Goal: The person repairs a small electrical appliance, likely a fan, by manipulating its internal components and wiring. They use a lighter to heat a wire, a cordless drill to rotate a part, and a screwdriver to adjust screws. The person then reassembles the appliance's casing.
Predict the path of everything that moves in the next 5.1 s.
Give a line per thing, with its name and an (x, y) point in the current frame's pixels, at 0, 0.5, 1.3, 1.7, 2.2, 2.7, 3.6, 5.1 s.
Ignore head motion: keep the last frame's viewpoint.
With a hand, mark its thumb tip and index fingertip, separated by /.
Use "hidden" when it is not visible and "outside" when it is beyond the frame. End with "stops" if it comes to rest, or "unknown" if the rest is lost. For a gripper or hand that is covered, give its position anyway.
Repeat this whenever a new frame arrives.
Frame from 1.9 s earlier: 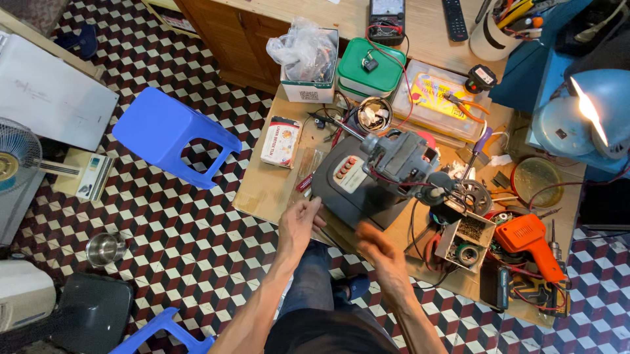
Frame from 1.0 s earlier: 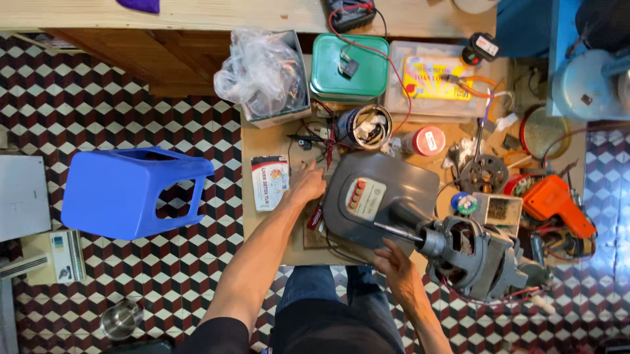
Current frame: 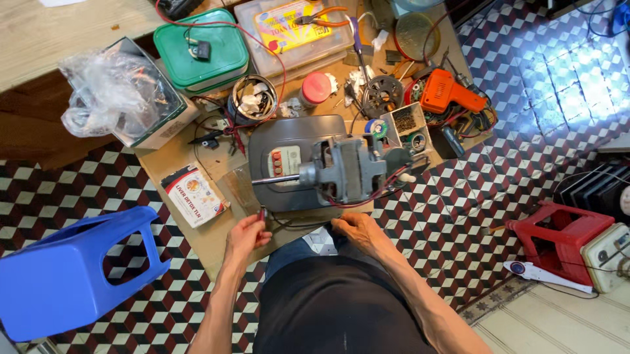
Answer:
red lighter: (263, 215) (395, 182) (441, 147) (426, 156) (405, 167) (357, 187) (241, 235) hidden
left hand: (263, 219)/(259, 212) (382, 202)/(379, 209) (377, 209)/(364, 201) (373, 192)/(366, 185) (354, 197)/(350, 205) (294, 214)/(291, 211) (251, 248)/(251, 240) outside
right hand: (334, 222)/(335, 228) (386, 185)/(373, 187) (430, 149)/(425, 145) (430, 141)/(422, 146) (385, 155)/(379, 160) (318, 205)/(312, 204) (242, 232)/(243, 223) (240, 200)/(246, 198)

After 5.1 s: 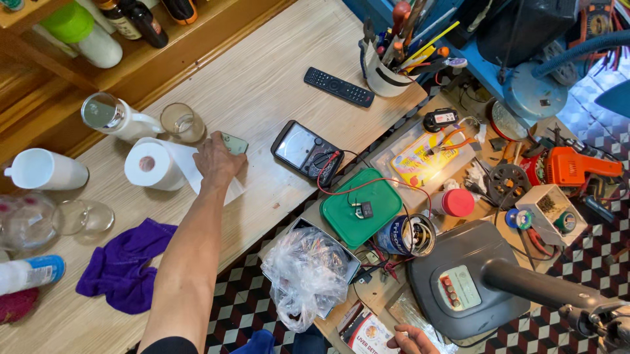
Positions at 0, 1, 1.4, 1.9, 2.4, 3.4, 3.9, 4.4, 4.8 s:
red lighter: hidden outside outside outside (601, 314) (557, 223) (618, 227) outside outside
small pale green pack: (232, 146) outside outside outside outside (482, 257) (557, 278) outside hidden
black wired fan capacitor: outside outside outside outside outside outside (627, 286) outside outside
left hand: (247, 156)/(220, 131) outside outside outside/(498, 336) outside (484, 259)/(465, 253) (622, 295)/(565, 274) outside outside
right hand: (393, 323)/(393, 317) outside outside (614, 338)/(581, 328) (522, 323)/(501, 319) (543, 218)/(527, 221) (609, 217)/(588, 224) outside outside

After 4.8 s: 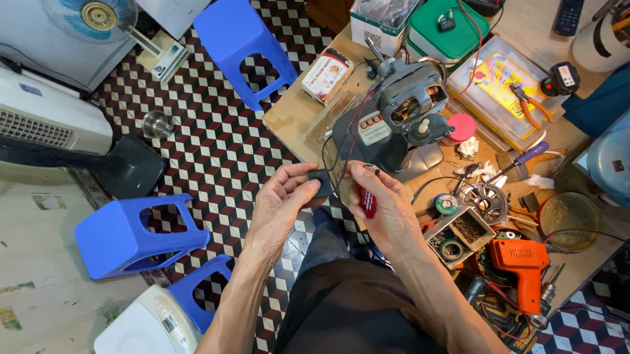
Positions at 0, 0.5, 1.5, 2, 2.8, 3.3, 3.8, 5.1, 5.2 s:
red lighter: (368, 196) (357, 186) (363, 174) (361, 170) (354, 172) (364, 191) (362, 178) stops
black wired fan capacitor: (320, 183) (303, 180) (310, 181) (311, 183) (306, 180) (299, 173) (293, 171) (310, 172) (311, 173)
left hand: (314, 182)/(316, 168) (304, 181)/(308, 167) (315, 185)/(316, 169) (316, 188)/(319, 172) (310, 184)/(330, 164) (308, 176)/(318, 160) (302, 173)/(309, 158) (340, 176)/(333, 161) (340, 176)/(335, 161)
right hand: (360, 168)/(348, 169) (342, 169)/(342, 165) (351, 149)/(348, 149) (348, 148)/(346, 146) (346, 145)/(340, 147) (368, 167)/(358, 160) (358, 155)/(347, 151) (356, 157)/(347, 159) (358, 156)/(349, 157)

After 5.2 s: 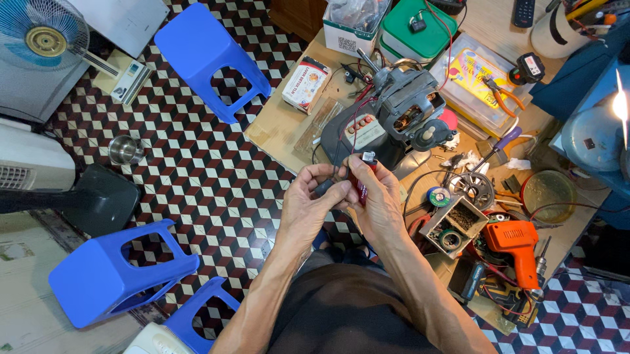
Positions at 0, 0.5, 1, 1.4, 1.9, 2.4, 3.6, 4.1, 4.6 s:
red lighter: (364, 179) (364, 178) (362, 182) (365, 176) (366, 172) (368, 175) (361, 181) (352, 170) (354, 170)
black wired fan capacitor: (324, 186) (323, 185) (318, 182) (321, 183) (321, 184) (322, 184) (298, 174) (304, 177) (305, 179)
left hand: (346, 184)/(336, 169) (343, 182)/(337, 169) (338, 183)/(329, 169) (341, 183)/(331, 170) (342, 184)/(332, 170) (344, 183)/(336, 170) (307, 180)/(306, 158) (307, 180)/(305, 160) (309, 181)/(307, 164)
right hand: (360, 162)/(350, 164) (359, 160)/(350, 161) (354, 164)/(348, 162) (353, 164)/(349, 163) (352, 163)/(349, 159) (356, 161)/(353, 157) (360, 155)/(344, 172) (357, 147)/(344, 155) (359, 147)/(352, 156)

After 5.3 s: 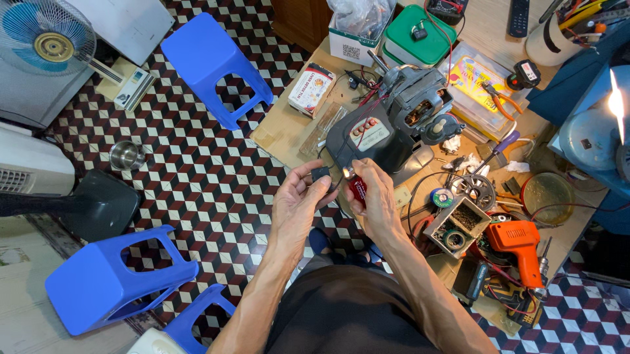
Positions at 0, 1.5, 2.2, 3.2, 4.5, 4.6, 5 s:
red lighter: (357, 188) (351, 178) (358, 162) (364, 170) (453, 191) stops
small pale green pack: (402, 196) (402, 196) (402, 196) (402, 196) (402, 196) (402, 205) (388, 209)
black wired fan capacitor: (321, 177) (323, 181) (325, 183) (324, 182) (347, 208) (344, 209) (344, 200)
left hand: (326, 179)/(322, 163) (320, 176)/(324, 167) (320, 177)/(325, 170) (321, 178)/(324, 169) (342, 208)/(344, 198) (340, 209)/(341, 199) (339, 200)/(341, 189)
right hand: (358, 162)/(352, 174) (352, 153)/(344, 164) (365, 135)/(353, 152) (372, 148)/(360, 158) (399, 216)/(393, 193) (401, 221)/(391, 199) (371, 231)/(369, 219)

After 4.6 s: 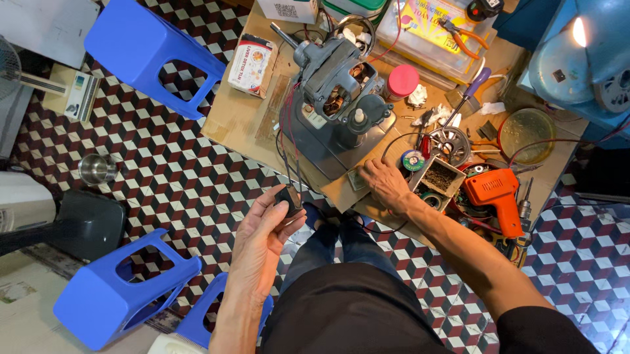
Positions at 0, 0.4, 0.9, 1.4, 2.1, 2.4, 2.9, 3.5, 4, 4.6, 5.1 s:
small pale green pack: (357, 179) (333, 194) (241, 190) (195, 170) (183, 123) stops
black wired fan capacitor: (288, 201) (285, 192) (327, 184) (350, 176) (357, 236) (349, 217) (353, 109) (361, 95) (355, 100) (373, 96) (381, 101)
left hand: (281, 204)/(285, 189) (277, 195)/(282, 179) (317, 191)/(322, 171) (344, 182)/(359, 168) (339, 245)/(363, 228) (319, 201)/(346, 198) (323, 111)/(342, 108) (282, 109)/(268, 66) (296, 116)/(291, 89) (280, 125)/(254, 85) (286, 101)/(259, 44)
right hand: (373, 185)/(359, 165) (337, 208)/(336, 193) (296, 179)/(279, 176) (228, 188)/(237, 187) (260, 164)/(261, 149) (385, 220)/(391, 207) (335, 139)/(373, 83) (355, 122)/(378, 80) (345, 128)/(371, 83) (366, 124)/(395, 84) (377, 128)/(400, 92)

